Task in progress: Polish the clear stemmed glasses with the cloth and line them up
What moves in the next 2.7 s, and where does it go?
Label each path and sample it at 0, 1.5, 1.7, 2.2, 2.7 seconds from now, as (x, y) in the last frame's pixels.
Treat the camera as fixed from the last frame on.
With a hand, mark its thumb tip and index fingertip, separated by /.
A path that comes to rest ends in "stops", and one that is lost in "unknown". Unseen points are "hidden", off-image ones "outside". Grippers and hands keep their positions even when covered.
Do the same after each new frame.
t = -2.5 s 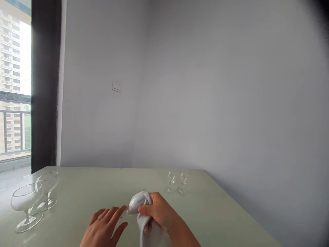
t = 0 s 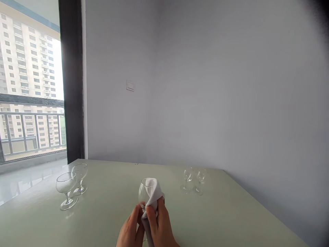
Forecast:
white cloth: (153, 198) (145, 204) (137, 215) (139, 222) (142, 223)
clear stemmed glass: (144, 199) (123, 201) (124, 203) (123, 197) (128, 205)
left hand: (147, 219)/(146, 207) (132, 197)/(130, 197) (133, 200)/(133, 200) (130, 195)/(128, 191) (137, 202)/(128, 193)
right hand: (148, 207)/(147, 199) (137, 220)/(138, 211) (126, 232)/(124, 225) (136, 215)/(135, 214) (138, 222)/(136, 227)

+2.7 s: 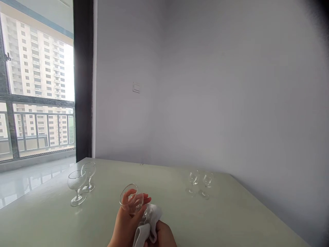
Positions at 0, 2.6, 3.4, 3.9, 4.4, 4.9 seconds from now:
white cloth: (148, 223) (133, 226) (152, 217) (163, 212) (152, 203) (159, 214)
clear stemmed glass: (135, 204) (194, 181) stops
clear stemmed glass: (77, 187) (77, 187) (109, 186) (143, 195) (146, 199) (153, 199)
right hand: (145, 222)/(143, 227) (198, 201)/(195, 201) unknown

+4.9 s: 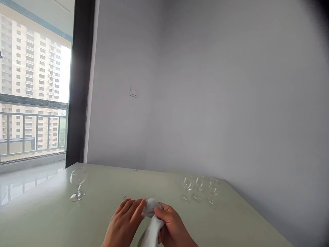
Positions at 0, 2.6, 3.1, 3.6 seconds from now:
white cloth: (152, 223) (159, 192) (148, 206) (143, 219)
clear stemmed glass: (145, 207) (156, 213) (150, 207) (144, 205)
left hand: (138, 212)/(145, 202) (150, 215)/(159, 240) (146, 211)/(146, 241) (138, 203)/(146, 209)
right hand: (153, 206)/(145, 212) (160, 205)/(154, 195) (162, 199)/(151, 209) (141, 235)/(136, 228)

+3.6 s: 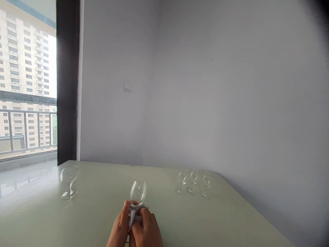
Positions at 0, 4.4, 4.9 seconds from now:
white cloth: (137, 214) (127, 232) (130, 232)
clear stemmed glass: (137, 200) (181, 182) (181, 182)
left hand: (130, 200)/(140, 204) (112, 194)/(109, 188) unknown
right hand: (134, 230)/(129, 224) (136, 242)/(130, 229) unknown

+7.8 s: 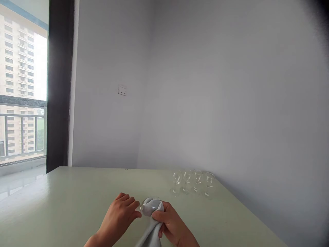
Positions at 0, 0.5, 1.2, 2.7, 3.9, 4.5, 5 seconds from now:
white cloth: (152, 222) (152, 224) (155, 224) (171, 194) (147, 191) (133, 193) (147, 218)
clear stemmed glass: (145, 207) (147, 206) (150, 206) hidden (145, 197) (137, 194) (134, 195)
left hand: (139, 210)/(137, 214) (139, 207)/(144, 204) (142, 210)/(144, 209) unknown
right hand: (153, 214)/(149, 213) (155, 207)/(152, 208) (157, 210)/(154, 211) (179, 202)/(172, 202) (155, 180)/(151, 193) (136, 204)/(130, 197) (145, 210)/(140, 215)

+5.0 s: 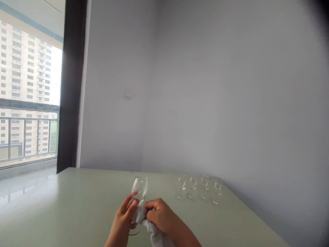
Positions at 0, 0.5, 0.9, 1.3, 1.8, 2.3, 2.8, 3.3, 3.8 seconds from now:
white cloth: (151, 225) (138, 227) (137, 231) (145, 226) (132, 216) (150, 208) (160, 198) (170, 189) (148, 206)
clear stemmed glass: (138, 199) (134, 195) (134, 198) (125, 197) (128, 195) (132, 179) (130, 173) (144, 181) (137, 175)
left hand: (135, 199)/(138, 193) (133, 200)/(138, 193) (137, 201)/(141, 197) (126, 195)/(132, 195) (133, 202)/(134, 207) (140, 185)/(141, 186) (138, 175)/(138, 170) (149, 184)/(149, 179) (143, 176)/(143, 179)
right hand: (149, 216)/(144, 221) (136, 215)/(135, 217) (137, 217)/(140, 226) (149, 204)/(154, 209) (137, 224)/(131, 225) (151, 202)/(150, 193) (160, 192)/(160, 194) (172, 188)/(164, 188) (153, 203)/(149, 207)

